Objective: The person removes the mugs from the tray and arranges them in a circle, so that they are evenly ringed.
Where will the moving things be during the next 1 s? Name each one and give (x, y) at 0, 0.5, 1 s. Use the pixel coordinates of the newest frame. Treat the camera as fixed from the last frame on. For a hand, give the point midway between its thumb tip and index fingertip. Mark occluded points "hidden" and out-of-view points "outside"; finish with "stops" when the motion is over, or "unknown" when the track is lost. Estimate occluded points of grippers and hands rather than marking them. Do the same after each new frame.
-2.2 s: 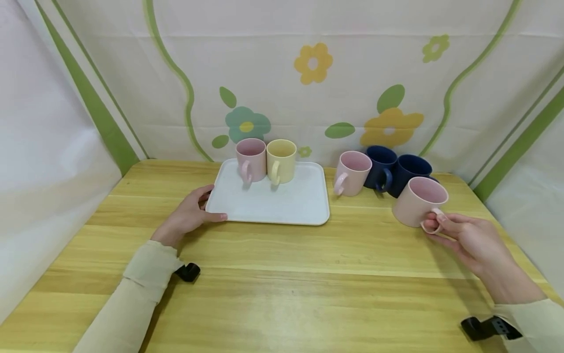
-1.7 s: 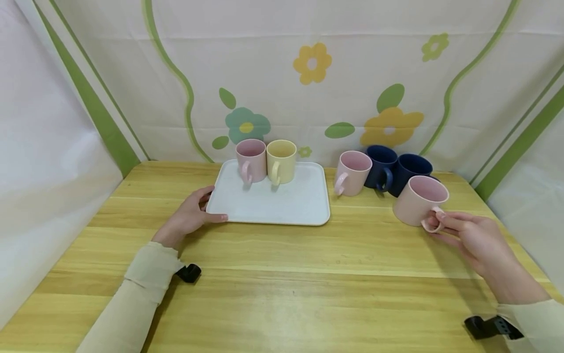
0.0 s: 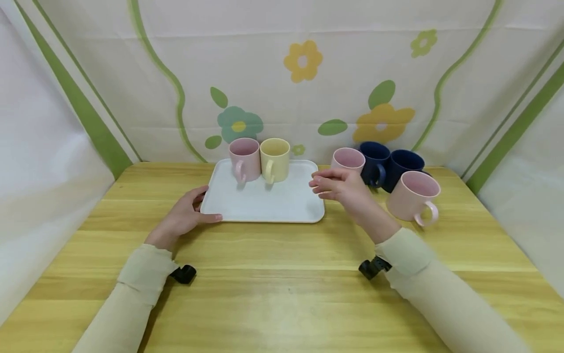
right hand: (315, 177) (283, 173) (269, 171)

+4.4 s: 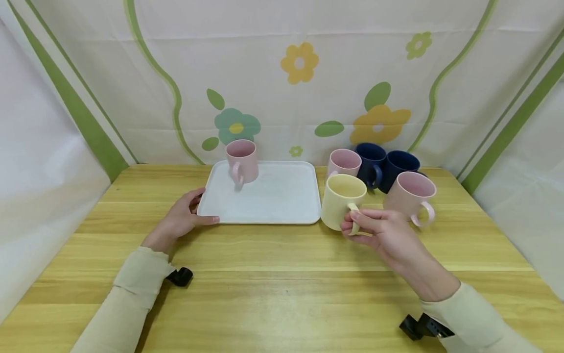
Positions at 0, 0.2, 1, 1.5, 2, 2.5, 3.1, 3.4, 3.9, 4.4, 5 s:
yellow mug: (343, 202) (352, 202) (359, 199) (357, 197) (355, 193) stops
right hand: (347, 217) (353, 216) (357, 210) (352, 210) (349, 208) (355, 211) (352, 205) (331, 194) (293, 184) (268, 178) (255, 178)

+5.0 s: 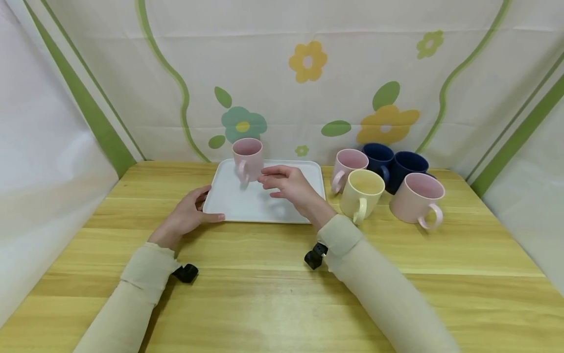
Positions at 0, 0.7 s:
right hand: (261, 176) (246, 172)

